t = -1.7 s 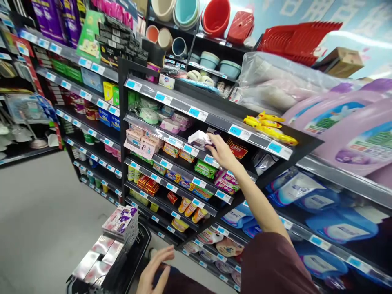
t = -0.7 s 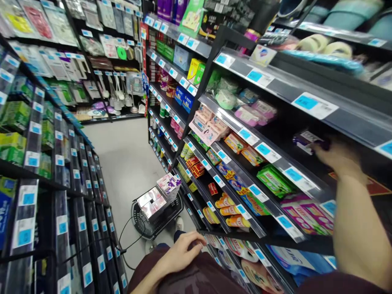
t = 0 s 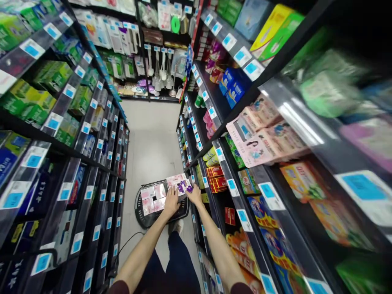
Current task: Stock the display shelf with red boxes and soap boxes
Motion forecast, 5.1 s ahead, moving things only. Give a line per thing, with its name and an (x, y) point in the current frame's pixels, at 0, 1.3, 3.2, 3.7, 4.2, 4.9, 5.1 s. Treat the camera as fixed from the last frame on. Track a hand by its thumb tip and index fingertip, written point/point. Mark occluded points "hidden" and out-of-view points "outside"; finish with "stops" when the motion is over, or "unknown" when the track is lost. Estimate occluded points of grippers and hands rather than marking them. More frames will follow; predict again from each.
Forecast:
purple and white soap box: (187, 186) (193, 201) outside hidden hidden hidden hidden
purple and white soap box: (179, 189) (152, 238) hidden outside hidden outside outside
left hand: (179, 203)/(178, 188) (162, 237)/(154, 221) unknown
right hand: (187, 190)/(194, 183) (192, 209)/(199, 198) outside outside unknown

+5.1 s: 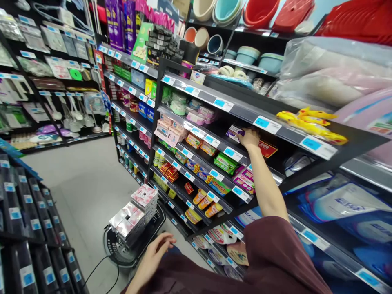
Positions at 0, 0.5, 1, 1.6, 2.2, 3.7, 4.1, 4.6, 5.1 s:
red box with yellow trim: hidden hidden hidden (167, 169) (169, 169) (127, 254) (124, 266) (128, 285) (127, 267)
red box with yellow trim: hidden hidden hidden (168, 169) (170, 170) (133, 261) (140, 243) (143, 263) (131, 278)
left hand: (169, 240)/(173, 237) (173, 240)/(177, 240) (169, 226)/(173, 227) (169, 214)/(172, 216) (166, 215)/(169, 217) (128, 263)/(123, 244) (127, 264)/(124, 245) (121, 268)/(132, 259) (112, 267)/(123, 258)
right hand: (238, 135)/(243, 130) (188, 182)/(184, 179) (168, 182)/(172, 174) (164, 173)/(171, 166) (167, 172)/(173, 168) (126, 264)/(131, 226) (142, 247)/(146, 230) (141, 256)/(140, 247) (134, 262)/(131, 256)

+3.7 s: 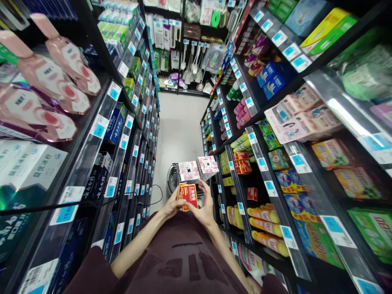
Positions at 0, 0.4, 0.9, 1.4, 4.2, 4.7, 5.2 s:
red box with yellow trim: (188, 195) (183, 199) (179, 211) (183, 201) outside outside hidden
red box with yellow trim: (190, 204) (198, 197) (194, 211) (183, 210) outside outside outside
left hand: (186, 201)/(186, 184) (186, 201)/(186, 186) (181, 199)/(186, 198) (177, 193)/(182, 192) unknown
right hand: (186, 202)/(200, 181) (198, 201)/(204, 191) (195, 206)/(195, 198) (189, 204)/(187, 197) outside outside (302, 214)/(297, 207)

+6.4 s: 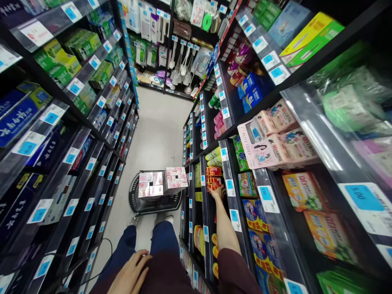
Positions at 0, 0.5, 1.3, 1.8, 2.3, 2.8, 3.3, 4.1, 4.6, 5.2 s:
red box with yellow trim: (211, 185) (200, 204) (107, 250) (87, 251) (85, 266) (81, 272) (64, 287) (69, 289) outside outside
red box with yellow trim: (217, 184) (208, 203) (130, 239) (120, 250) (118, 260) (91, 292) outside outside (104, 278) (138, 254)
left hand: (144, 270)/(153, 254) (137, 268)/(149, 257) (112, 260)/(117, 236) (79, 249)/(112, 224) (92, 246)/(109, 238) (87, 251)/(104, 250) (61, 286)/(90, 256) (49, 288)/(78, 271) outside/(88, 268) outside/(69, 262)
right hand: (209, 188)/(223, 185) (197, 199)/(202, 200) (120, 250)/(127, 230) (102, 265)/(131, 240) (116, 267)/(136, 242) outside outside outside/(111, 252) unknown

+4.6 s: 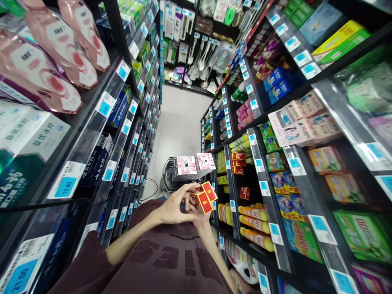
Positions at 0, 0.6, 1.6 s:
red box with yellow trim: (205, 203) (184, 197) (179, 198)
red box with yellow trim: (198, 197) (213, 189) (226, 207)
left hand: (197, 219)/(198, 185) (185, 211)/(182, 185) (175, 208)/(175, 184)

